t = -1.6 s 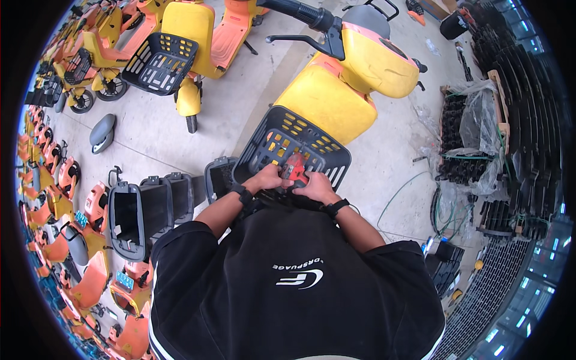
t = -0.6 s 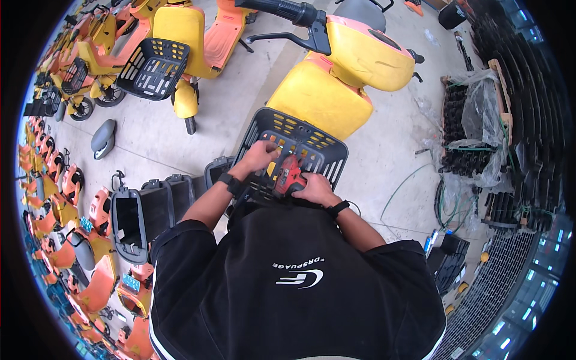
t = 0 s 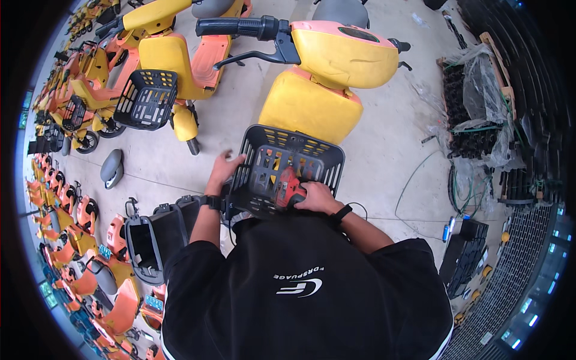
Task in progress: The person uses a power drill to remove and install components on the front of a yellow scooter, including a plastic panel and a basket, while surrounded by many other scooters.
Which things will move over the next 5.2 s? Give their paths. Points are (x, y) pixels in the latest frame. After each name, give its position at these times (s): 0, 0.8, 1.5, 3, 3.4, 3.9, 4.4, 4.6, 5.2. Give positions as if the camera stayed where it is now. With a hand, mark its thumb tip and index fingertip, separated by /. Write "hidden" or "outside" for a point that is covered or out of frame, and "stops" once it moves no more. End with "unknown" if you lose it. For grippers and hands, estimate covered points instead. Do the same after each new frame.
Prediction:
red cordless drill: (288, 187) (236, 218) (220, 196) (322, 180) (345, 190) (325, 163) (330, 168) (345, 163) (308, 189)
black plastic basket: (286, 171) (229, 208) (255, 273) (226, 237) stops
left hand: (245, 159)/(237, 151) (213, 240)/(210, 234) (264, 288)/(265, 288) (251, 254)/(255, 256) (236, 219)/(237, 223) (295, 167)/(298, 165) (300, 151)/(301, 144) (268, 70)/(272, 45) (284, 29)/(279, 10)
right hand: (299, 206)/(304, 191) (256, 228)/(249, 212) (230, 206)/(224, 209) (326, 189)/(332, 188) (348, 205)/(352, 198) (334, 191)/(341, 159) (340, 191)/(342, 162) (343, 189)/(347, 166) (320, 207)/(325, 188)

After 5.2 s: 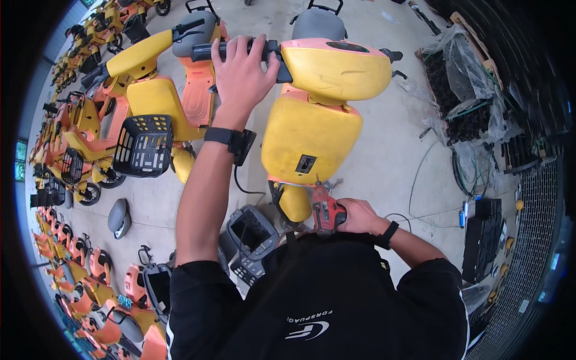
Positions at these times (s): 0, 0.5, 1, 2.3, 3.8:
red cordless drill: (325, 211) (334, 177) (359, 141) (370, 138) (366, 138)
left hand: (272, 55)/(264, 36) (271, 51)/(256, 33) (272, 35)/(253, 26) stops
right hand: (341, 226)/(341, 205) (341, 198)/(345, 171) (348, 164)/(352, 143) (354, 148)/(348, 141) (359, 145)/(347, 138)

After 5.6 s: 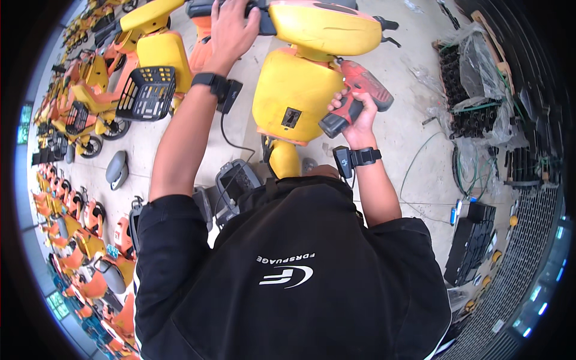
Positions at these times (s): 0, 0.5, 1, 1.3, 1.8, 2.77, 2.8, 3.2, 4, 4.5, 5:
red cordless drill: (362, 88) (363, 91) (378, 138) (381, 140) (375, 139) (379, 140) (378, 140) (317, 154) (294, 158) (290, 159) (288, 157)
left hand: (260, 8)/outside (318, 67)/(324, 72) (324, 70)/(317, 70) (324, 71)/(316, 69) (316, 72)/(316, 74) (266, 129)/(263, 129) (249, 140)/(248, 142) (244, 193)/(246, 194) (293, 163)/(292, 163) (291, 163)/(289, 164) (291, 162)/(285, 163)
right hand: (358, 93)/(347, 92) (353, 104)/(344, 100) (371, 149)/(364, 144) (373, 150)/(367, 146) (370, 149)/(362, 147) (374, 148)/(368, 148) (373, 149)/(367, 149) (326, 168)/(324, 154) (302, 176)/(304, 160) (297, 176)/(300, 164) (288, 177)/(295, 166)

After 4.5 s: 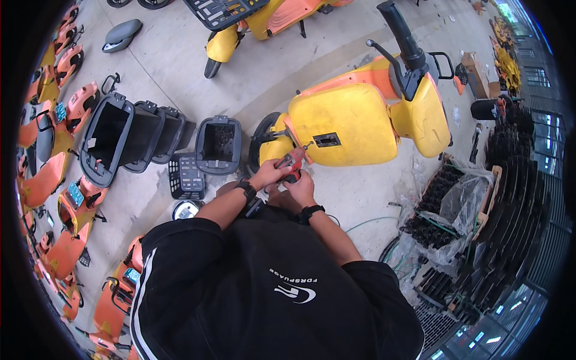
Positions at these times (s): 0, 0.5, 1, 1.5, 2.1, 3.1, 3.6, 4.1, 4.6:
red cordless drill: (292, 163) (293, 160) (290, 158) (287, 160) (286, 159) (288, 158) (282, 166) (286, 174) (296, 189)
left hand: (293, 169)/(288, 166) (295, 169)/(285, 163) (290, 166)/(283, 162) (286, 168)/(279, 161) (284, 164)/(278, 159) (290, 167)/(281, 162) (299, 142)/(295, 140) (306, 146)/(302, 146) (245, 135)/(242, 141)
right hand: (286, 181)/(296, 173) (279, 177)/(290, 171) (280, 176)/(290, 169) (278, 178)/(288, 168) (278, 178)/(290, 170) (278, 179)/(288, 173) (278, 184)/(286, 178) (288, 193)/(294, 180) (299, 208)/(303, 198)

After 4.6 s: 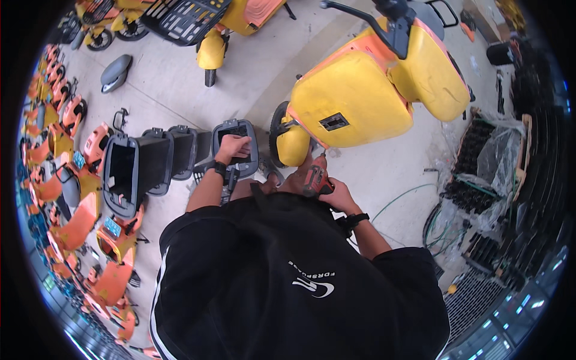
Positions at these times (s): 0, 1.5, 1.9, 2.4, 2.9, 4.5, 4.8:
red cordless drill: (315, 177) (259, 133) (261, 126) (260, 122) (260, 121) (262, 122) (257, 127)
left hand: (252, 136)/(251, 142) (259, 133)/(251, 129) (260, 125)/(256, 120) (260, 122)/(257, 117) (258, 120)/(256, 116) (244, 110)/(253, 114) (245, 116)/(253, 122)
right hand: (321, 197)/(325, 185) (254, 145)/(264, 143) (251, 135)/(262, 137) (249, 130)/(258, 134) (249, 127)/(256, 131) (253, 126)/(258, 128) (250, 132)/(255, 134)

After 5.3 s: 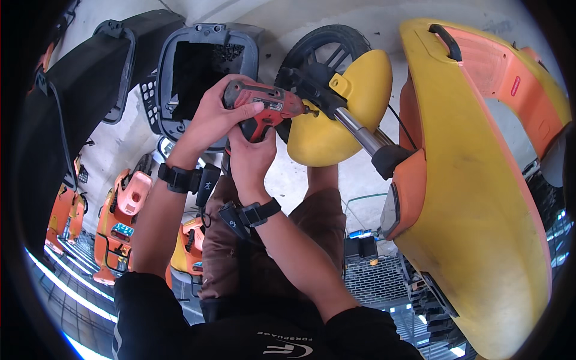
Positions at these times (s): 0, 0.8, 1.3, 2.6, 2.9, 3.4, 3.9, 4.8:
red cordless drill: (263, 103) (260, 111) (265, 142) (330, 248) (349, 205) (344, 163) (332, 143) (338, 157)
yellow scooter front fender and wheel: (342, 110) (342, 110) (342, 110) (331, 116) (331, 125) (312, 70) (305, 64) (299, 50)
left hand: (261, 108)/(254, 86) (257, 115)/(255, 94) (245, 99)/(261, 100) (298, 118)/(292, 107) (300, 133)/(284, 112) (265, 48)/(265, 36) (255, 47)/(262, 40) (240, 36)/(251, 29)
right hand: (233, 124)/(255, 118) (237, 127)/(252, 124) (251, 164)/(263, 155) (312, 269)/(309, 238) (330, 221)/(333, 193) (324, 176)/(326, 151) (314, 154)/(313, 137) (336, 162)/(327, 154)

